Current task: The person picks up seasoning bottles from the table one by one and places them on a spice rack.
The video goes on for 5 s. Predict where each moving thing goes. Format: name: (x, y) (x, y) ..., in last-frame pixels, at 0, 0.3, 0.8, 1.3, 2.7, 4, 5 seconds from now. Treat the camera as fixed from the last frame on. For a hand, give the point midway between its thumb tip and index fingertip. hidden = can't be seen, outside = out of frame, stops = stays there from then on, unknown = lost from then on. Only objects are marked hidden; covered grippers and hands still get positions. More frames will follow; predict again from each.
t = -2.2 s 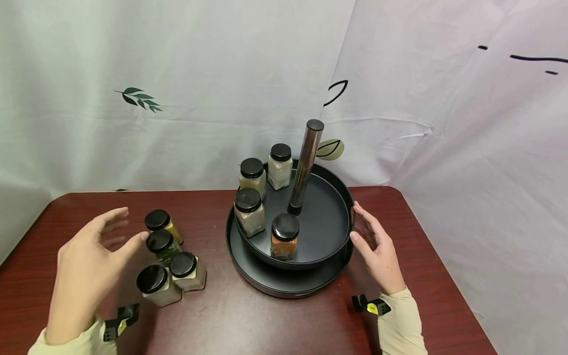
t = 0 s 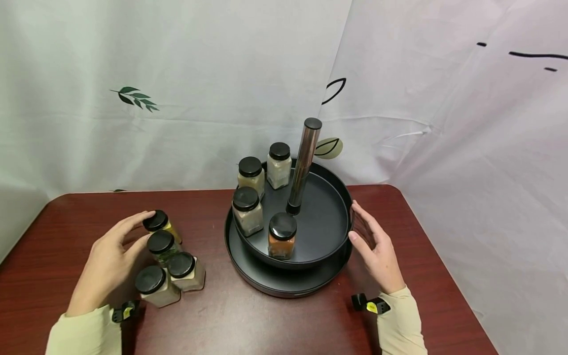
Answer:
yellow spice jar with black lid: (162, 226) (162, 226) (157, 227) (155, 228) (139, 228) (126, 219) (139, 220)
left hand: (144, 226) (145, 227) (141, 228) (139, 229) (121, 217) (102, 209) (113, 211)

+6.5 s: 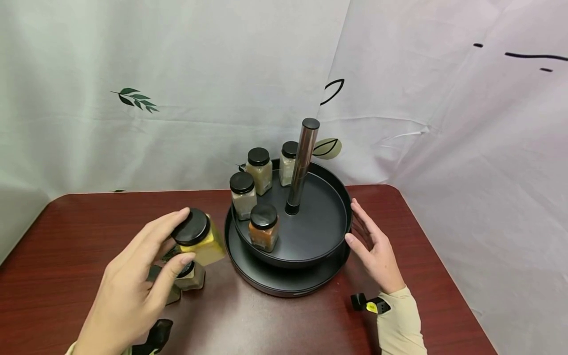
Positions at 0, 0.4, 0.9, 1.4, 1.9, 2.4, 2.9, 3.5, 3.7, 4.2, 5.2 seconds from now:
yellow spice jar with black lid: (201, 238) (228, 251) (264, 255) (281, 244) (301, 236) (308, 231) (308, 231) (307, 229) (295, 232) stops
left hand: (180, 235) (211, 243) (254, 248) (274, 239) (297, 234) (303, 230) (304, 230) (304, 229) (303, 231) (287, 244) (169, 207)

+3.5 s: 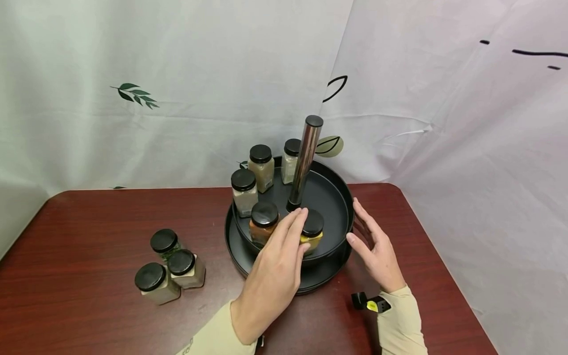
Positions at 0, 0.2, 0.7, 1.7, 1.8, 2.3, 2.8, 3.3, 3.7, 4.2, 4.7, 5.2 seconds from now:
yellow spice jar with black lid: (311, 230) (300, 233) stops
left hand: (306, 228) (305, 230) (289, 243) (170, 206) (158, 204) (146, 214) (146, 223) (154, 237) (157, 240) (159, 242) (159, 246) (158, 250)

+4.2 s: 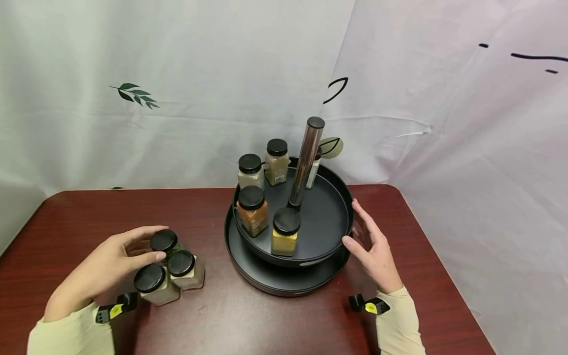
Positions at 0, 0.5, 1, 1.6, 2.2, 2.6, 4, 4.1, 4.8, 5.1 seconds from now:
green herb jar with black lid: (167, 245) (166, 245) (167, 245) (166, 244) (166, 245) (163, 242) (154, 230) (157, 231) (188, 240) (210, 245)
left hand: (159, 242) (158, 246) (157, 251) (163, 247) (164, 250) (159, 246) (143, 231) (147, 232) (176, 241) (201, 247)

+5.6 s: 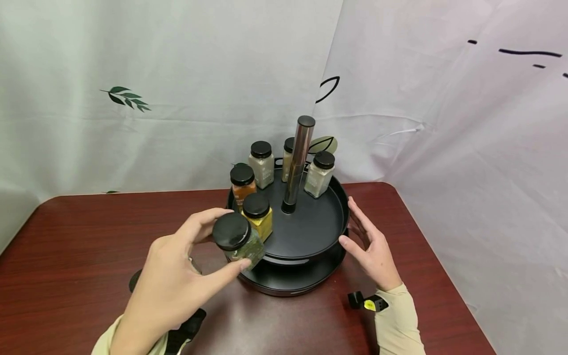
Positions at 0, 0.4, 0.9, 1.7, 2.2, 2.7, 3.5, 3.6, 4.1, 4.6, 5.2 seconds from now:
green herb jar with black lid: (240, 242) (267, 236) (286, 228) (291, 228) (290, 226) (285, 233) stops
left hand: (235, 243) (264, 237) (285, 227) (289, 224) (288, 224) (285, 228) (213, 233) (204, 235) (163, 247) (140, 268) (144, 284)

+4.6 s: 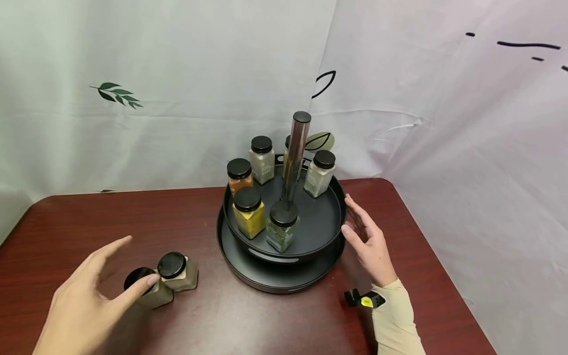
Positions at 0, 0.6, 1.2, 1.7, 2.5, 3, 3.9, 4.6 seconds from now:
beige spice jar with black lid: (150, 290) (150, 290) (147, 287) (147, 287) (145, 288) (145, 289) (135, 286) (128, 282)
left hand: (133, 258) (138, 275) (138, 280) (138, 283) (140, 286) (139, 288) (129, 287) (121, 282)

